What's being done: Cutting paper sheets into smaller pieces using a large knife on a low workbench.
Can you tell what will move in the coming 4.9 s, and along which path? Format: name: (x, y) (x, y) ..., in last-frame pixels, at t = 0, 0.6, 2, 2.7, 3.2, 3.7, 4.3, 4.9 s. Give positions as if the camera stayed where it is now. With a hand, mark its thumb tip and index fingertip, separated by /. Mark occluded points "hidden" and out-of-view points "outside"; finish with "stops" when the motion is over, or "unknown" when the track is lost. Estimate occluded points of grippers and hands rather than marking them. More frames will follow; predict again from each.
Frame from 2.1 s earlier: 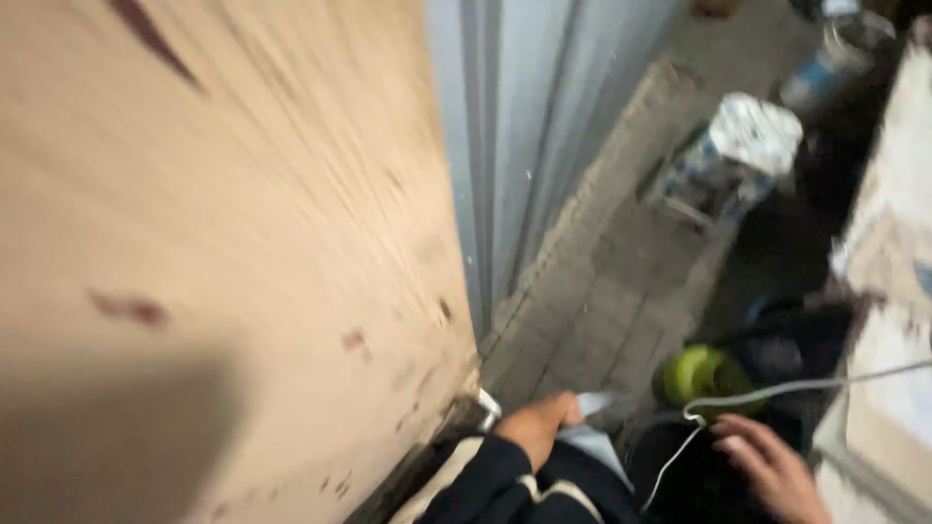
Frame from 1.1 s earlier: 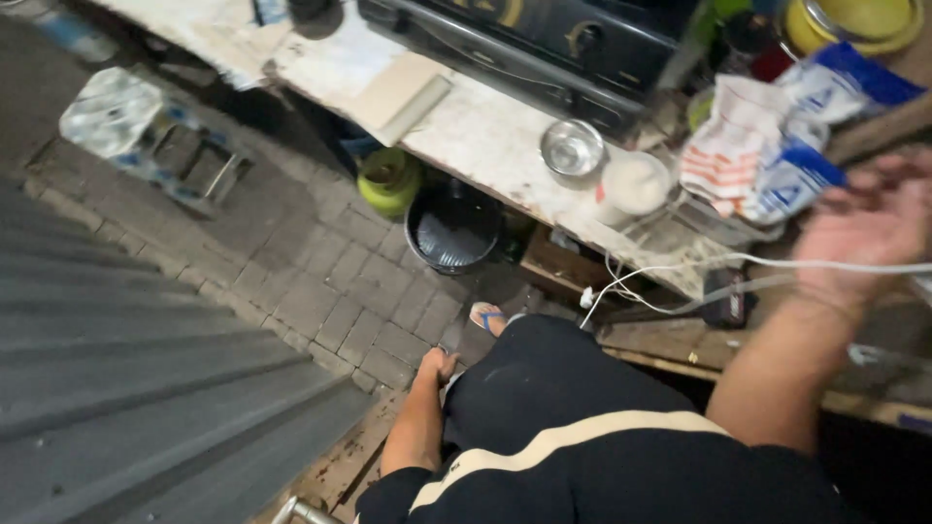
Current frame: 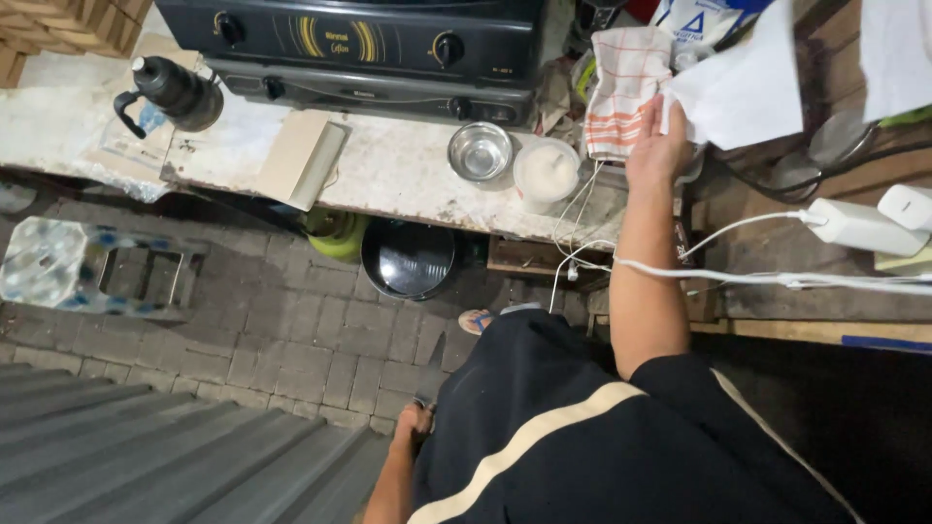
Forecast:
large black-handled knife: (431, 376) (393, 370) (153, 336) outside outside outside outside outside
white paper towel: (740, 90) (770, 58) (206, 343) outside outside outside (2, 84) outside
left hand: (437, 400)/(424, 413) (411, 383)/(408, 397) (205, 351)/(221, 351) outside outside outside outside outside
right hand: (686, 100)/(693, 97) (809, 103)/(824, 94) (188, 362)/(183, 341) outside outside outside outside/(2, 68) outside/(10, 172)

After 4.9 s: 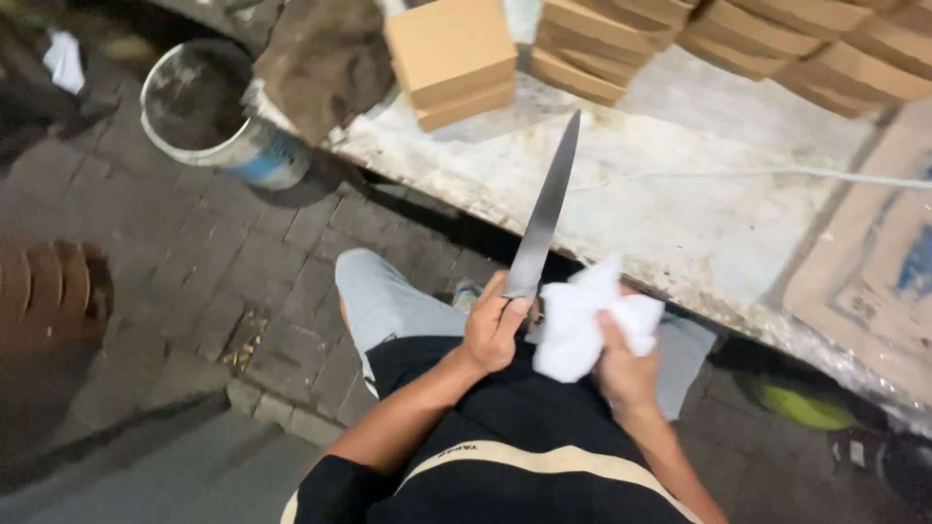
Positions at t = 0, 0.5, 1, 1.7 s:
large black-handled knife: (542, 226) (575, 233) (592, 199) (632, 212)
white paper towel: (590, 320) (567, 303) (572, 286) (637, 335)
left hand: (518, 296)/(534, 299) (549, 308)/(556, 270) (548, 292)/(553, 254) (640, 275)/(653, 279)
right hand: (593, 295)/(622, 297) (547, 305)/(542, 307) (575, 282)/(566, 285) (635, 331)/(617, 344)

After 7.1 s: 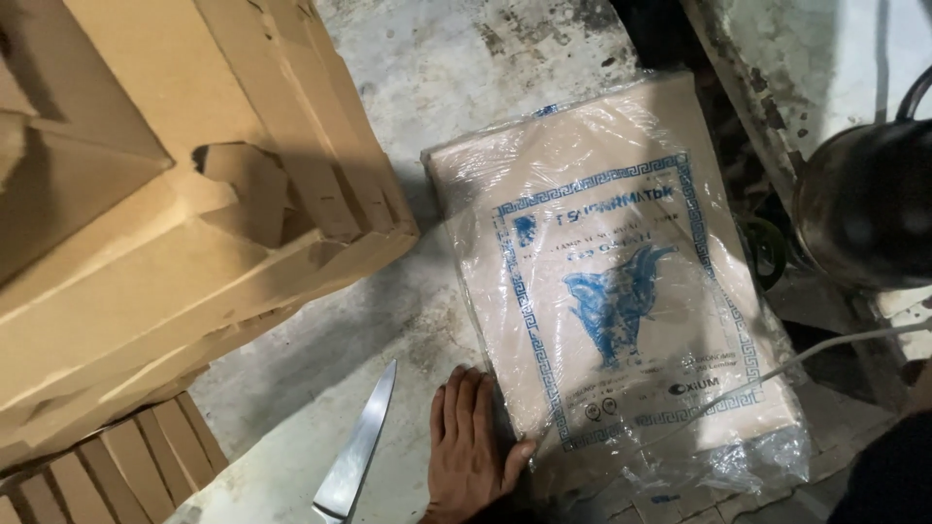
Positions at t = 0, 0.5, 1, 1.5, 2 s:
black thermos jug: hidden hidden (917, 200) outside hidden
left hand: (533, 441)/(486, 379) (525, 448)/(486, 384) (521, 460)/(480, 400) outside/(537, 504) (555, 503)/(553, 495)

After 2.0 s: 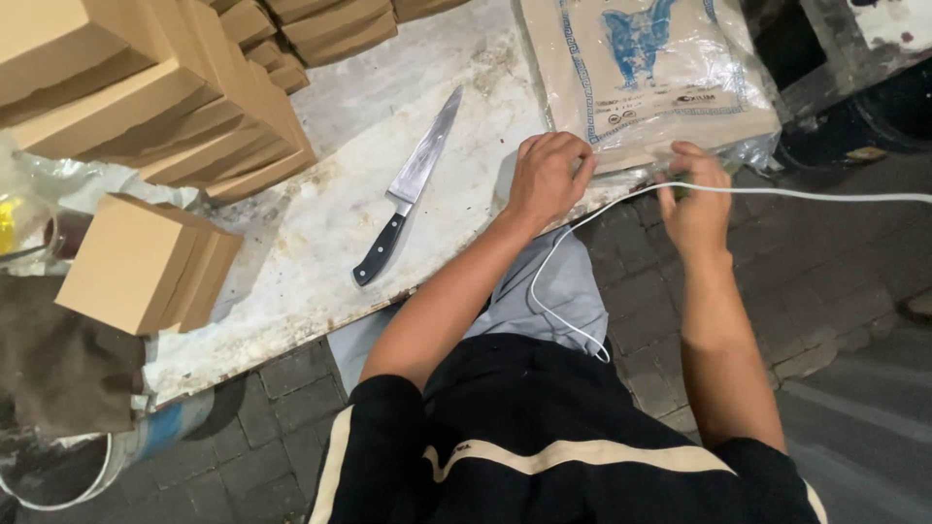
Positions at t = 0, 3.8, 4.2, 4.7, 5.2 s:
brown paper sheet: hidden (521, 95) (432, 158) (460, 154) (507, 148)
left hand: (592, 161)/(590, 161) (381, 193)/(366, 167) (297, 240)/(287, 220) (318, 222)/(311, 204) (494, 298)/(501, 237)
right hand: (658, 177)/(670, 169) outside (561, 80)/(584, 74) (580, 119)/(582, 86) (619, 189)/(630, 186)

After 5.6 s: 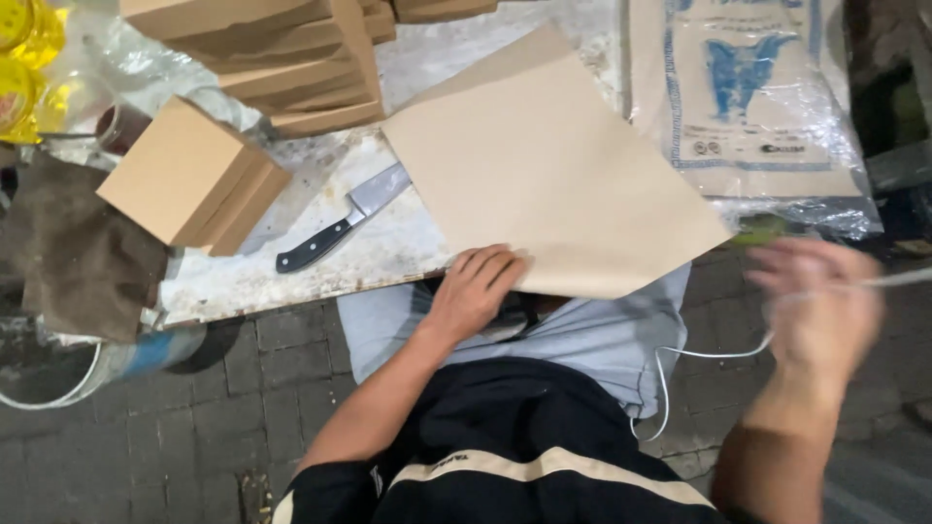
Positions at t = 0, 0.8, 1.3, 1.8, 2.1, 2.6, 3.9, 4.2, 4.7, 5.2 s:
brown paper sheet: (550, 167) (511, 199) (531, 216) (519, 178) (509, 178) (511, 178) (509, 165) (519, 161) (528, 156) (529, 154)
left hand: (501, 271)/(523, 261) (435, 266)/(456, 263) (428, 280)/(434, 269) (416, 225)/(407, 247) (412, 217)/(404, 231) (413, 212)/(403, 224) (474, 266)/(461, 257) (451, 246)/(424, 221) (436, 218)/(428, 209) (431, 213)/(429, 222)
right hand: (793, 255)/(794, 244) (613, 287)/(637, 199) (641, 268)/(617, 245) (621, 217)/(637, 205) (613, 209)/(631, 204) (605, 210)/(618, 208) (558, 202)/(550, 156) (580, 170)/(566, 134) (583, 163)/(570, 141) (573, 163)/(570, 143)

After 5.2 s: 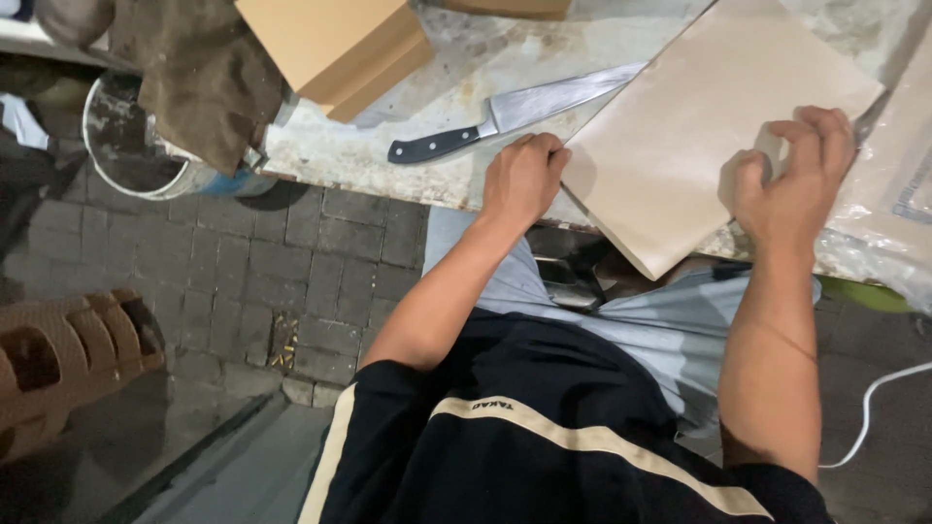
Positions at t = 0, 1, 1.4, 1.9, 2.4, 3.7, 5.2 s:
brown paper sheet: (714, 128) (701, 131) (696, 131) (698, 125) (696, 93) (694, 99) (681, 127)
left hand: (563, 154)/(555, 164) (595, 229)/(598, 206) (598, 231)/(591, 199) (622, 225)/(590, 188) (637, 191)/(594, 159) (632, 193)/(593, 159) (648, 218)/(621, 148)
right hand: (761, 159)/(772, 133) (768, 160)/(773, 134) (742, 150)/(766, 131) (739, 163)/(772, 122) (745, 149)/(795, 114) (690, 187)/(765, 145) (682, 221)/(690, 196)

